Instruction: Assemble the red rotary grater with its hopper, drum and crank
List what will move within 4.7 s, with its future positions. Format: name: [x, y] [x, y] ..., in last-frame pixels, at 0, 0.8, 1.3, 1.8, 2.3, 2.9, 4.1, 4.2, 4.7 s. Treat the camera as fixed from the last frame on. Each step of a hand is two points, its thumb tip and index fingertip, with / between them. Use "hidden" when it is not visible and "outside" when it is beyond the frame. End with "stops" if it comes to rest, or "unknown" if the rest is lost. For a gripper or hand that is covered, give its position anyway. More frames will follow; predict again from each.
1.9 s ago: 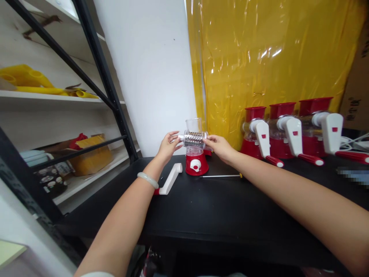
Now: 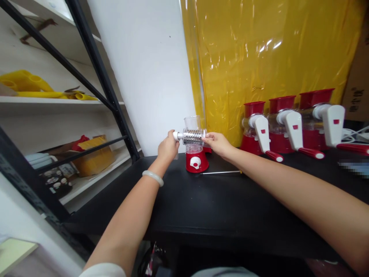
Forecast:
white crank with red grip: [175, 147] [174, 148] [180, 147] [175, 148] [172, 146] [176, 148] [177, 145] [175, 149] [175, 123]
left hand: [178, 142]/[174, 132] [177, 142]/[176, 135] [180, 142]/[178, 137] [178, 142]/[176, 134] [176, 141]/[176, 130] [178, 142]/[176, 130] [179, 163]/[175, 155] [172, 172]/[168, 163] [166, 112]/[166, 110]
right hand: [202, 139]/[202, 140] [202, 139]/[204, 141] [203, 139]/[204, 140] [203, 139]/[204, 140] [202, 139]/[204, 138] [203, 139]/[205, 139] [202, 139]/[203, 139] [202, 139]/[206, 138] [204, 139]/[210, 139]

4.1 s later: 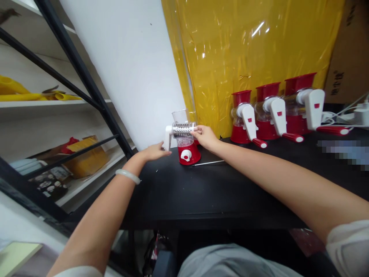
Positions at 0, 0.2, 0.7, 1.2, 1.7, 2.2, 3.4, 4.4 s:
white crank with red grip: [167, 141] [165, 145] [161, 119] [166, 144] [161, 117] [166, 139] [164, 144] [165, 130]
left hand: [170, 158]/[166, 151] [163, 167]/[159, 159] [151, 109]/[152, 106] [164, 159]/[161, 159] [152, 106]/[150, 105] [163, 149]/[165, 147] [157, 157]/[156, 157] [160, 132]/[161, 131]
right hand: [191, 133]/[192, 133] [191, 133]/[194, 131] [193, 133]/[198, 133] stops

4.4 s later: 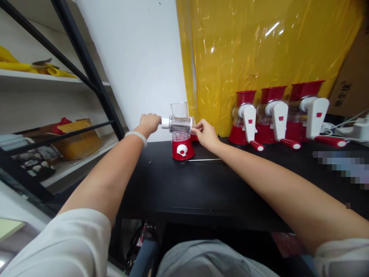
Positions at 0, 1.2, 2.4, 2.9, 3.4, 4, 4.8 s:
white crank with red grip: [162, 122] [156, 115] [159, 139] [159, 107] [162, 118] [157, 137] [161, 109]
left hand: [157, 123]/[158, 123] [141, 116]/[140, 110] [142, 158]/[142, 156] [143, 98]/[140, 95] [153, 116]/[153, 112] [141, 154]/[140, 151] [151, 108]/[149, 93]

